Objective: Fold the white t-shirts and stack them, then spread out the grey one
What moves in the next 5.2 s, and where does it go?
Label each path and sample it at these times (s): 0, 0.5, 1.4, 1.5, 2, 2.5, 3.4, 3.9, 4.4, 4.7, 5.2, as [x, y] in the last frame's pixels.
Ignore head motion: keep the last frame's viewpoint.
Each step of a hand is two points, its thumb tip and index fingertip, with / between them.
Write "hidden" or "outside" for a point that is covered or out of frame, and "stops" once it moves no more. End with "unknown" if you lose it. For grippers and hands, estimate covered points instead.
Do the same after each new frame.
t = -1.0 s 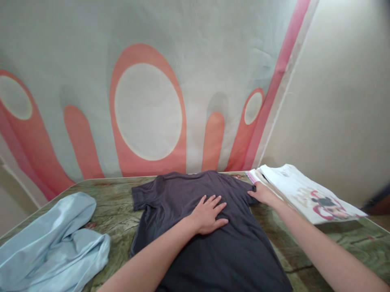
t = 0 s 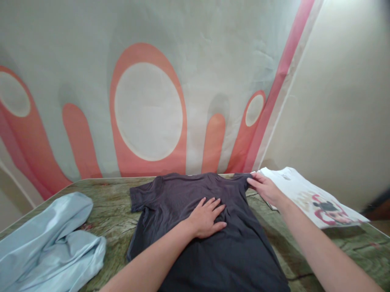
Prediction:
left hand: [227, 225]/[227, 207] [226, 226]/[225, 220] [212, 210]/[214, 211] [211, 210]/[213, 210] [210, 209]/[214, 208] [216, 211]/[218, 206] [217, 213]/[219, 207] [220, 210]/[219, 210] [181, 174]/[181, 174] [175, 176]/[172, 177] [170, 168]/[169, 169]
right hand: [248, 182]/[245, 182] [257, 192]/[257, 193] [234, 198]/[232, 200] [231, 198]/[228, 197] [223, 181]/[223, 184] [240, 182]/[241, 186] [259, 191]/[252, 190] [246, 184]/[239, 182] [218, 179]/[219, 180] [220, 177]/[221, 178] [223, 172]/[222, 171]

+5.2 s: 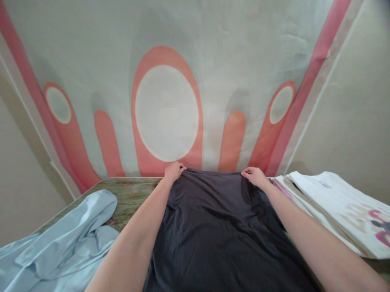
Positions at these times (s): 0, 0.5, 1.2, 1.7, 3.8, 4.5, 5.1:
dark grey t-shirt: [222, 239] [227, 242] [223, 240] [234, 261] [233, 280] [233, 272] [227, 274]
left hand: [186, 169]/[185, 169] [246, 203]/[249, 199] [256, 199]/[253, 187] [188, 268]/[188, 259] unknown
right hand: [243, 174]/[242, 173] [277, 204]/[280, 208] [296, 211]/[295, 212] [315, 279]/[327, 291] outside [280, 202]/[276, 195] [284, 200]/[279, 193]

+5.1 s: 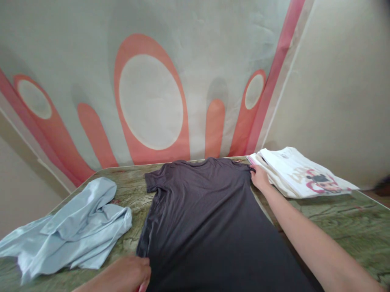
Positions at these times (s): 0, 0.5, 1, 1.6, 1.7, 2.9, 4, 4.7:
dark grey t-shirt: [208, 223] [211, 215] [207, 207] [206, 207] [206, 207] [208, 208] [208, 207] [204, 205]
left hand: [145, 290]/outside [219, 180]/[221, 181] [237, 174]/[233, 166] [228, 171]/[223, 166] [228, 171]/[222, 165] [210, 158]/[212, 155] [233, 177]/[228, 168] [249, 198]/[248, 195]
right hand: [253, 172]/[250, 167] [250, 171]/[250, 165] [253, 171]/[251, 168] [250, 159]/[250, 160] [251, 159]/[250, 160] [232, 161]/[229, 161] [251, 161]/[251, 161] [249, 180]/[254, 180]

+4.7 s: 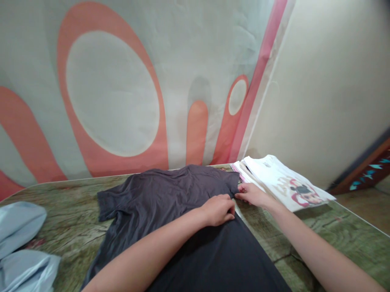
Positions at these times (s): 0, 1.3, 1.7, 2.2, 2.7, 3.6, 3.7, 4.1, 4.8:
dark grey t-shirt: [182, 231] [181, 231] [182, 229] [182, 230] [187, 233] [192, 235] [192, 234] [188, 234] [188, 233]
left hand: [236, 220]/[235, 216] [228, 199]/[226, 195] [227, 206]/[227, 195] [229, 211]/[228, 195] [216, 207]/[219, 195] [188, 207]/[189, 205] [178, 190]/[179, 188] [147, 181]/[145, 182] [137, 184]/[137, 182]
right hand: [235, 195]/[240, 195] [238, 178]/[238, 175] [233, 172]/[236, 171] [214, 177]/[214, 175] [213, 179]/[211, 174] stops

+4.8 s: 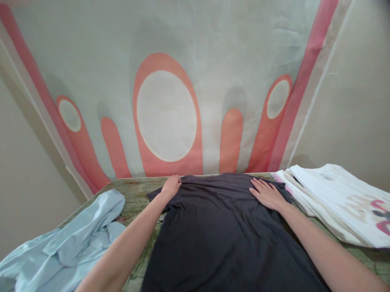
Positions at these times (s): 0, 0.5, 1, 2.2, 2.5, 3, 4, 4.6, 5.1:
dark grey t-shirt: [225, 237] [226, 240] [229, 237] [240, 259] [238, 254] [232, 242] [231, 243] [230, 248] [233, 263]
left hand: [180, 184]/[179, 182] [171, 205]/[169, 206] [168, 205]/[167, 206] [169, 226]/[161, 242] [179, 215]/[169, 229] [170, 200]/[170, 204] [165, 201]/[164, 200] [171, 242]/[168, 243] [159, 259]/[154, 264]
right hand: [251, 189]/[251, 181] [252, 190]/[251, 181] [252, 186]/[251, 178] [289, 209]/[292, 218] [278, 201]/[284, 211] [282, 195]/[282, 198] [286, 204]/[289, 210] [298, 239]/[314, 251] [324, 259]/[326, 260]

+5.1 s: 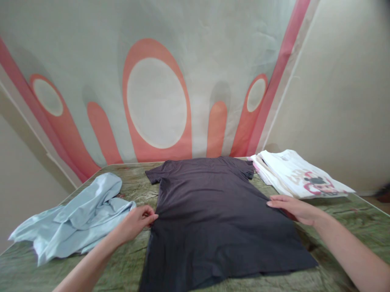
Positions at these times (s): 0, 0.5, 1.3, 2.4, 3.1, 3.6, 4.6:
left hand: [159, 216]/[155, 220] [161, 227]/[152, 236] unknown
right hand: [267, 204]/[269, 206] [274, 216]/[272, 220] [283, 240]/[281, 245] [299, 242]/[295, 235] [250, 181]/[256, 187] [247, 179]/[252, 184] unknown

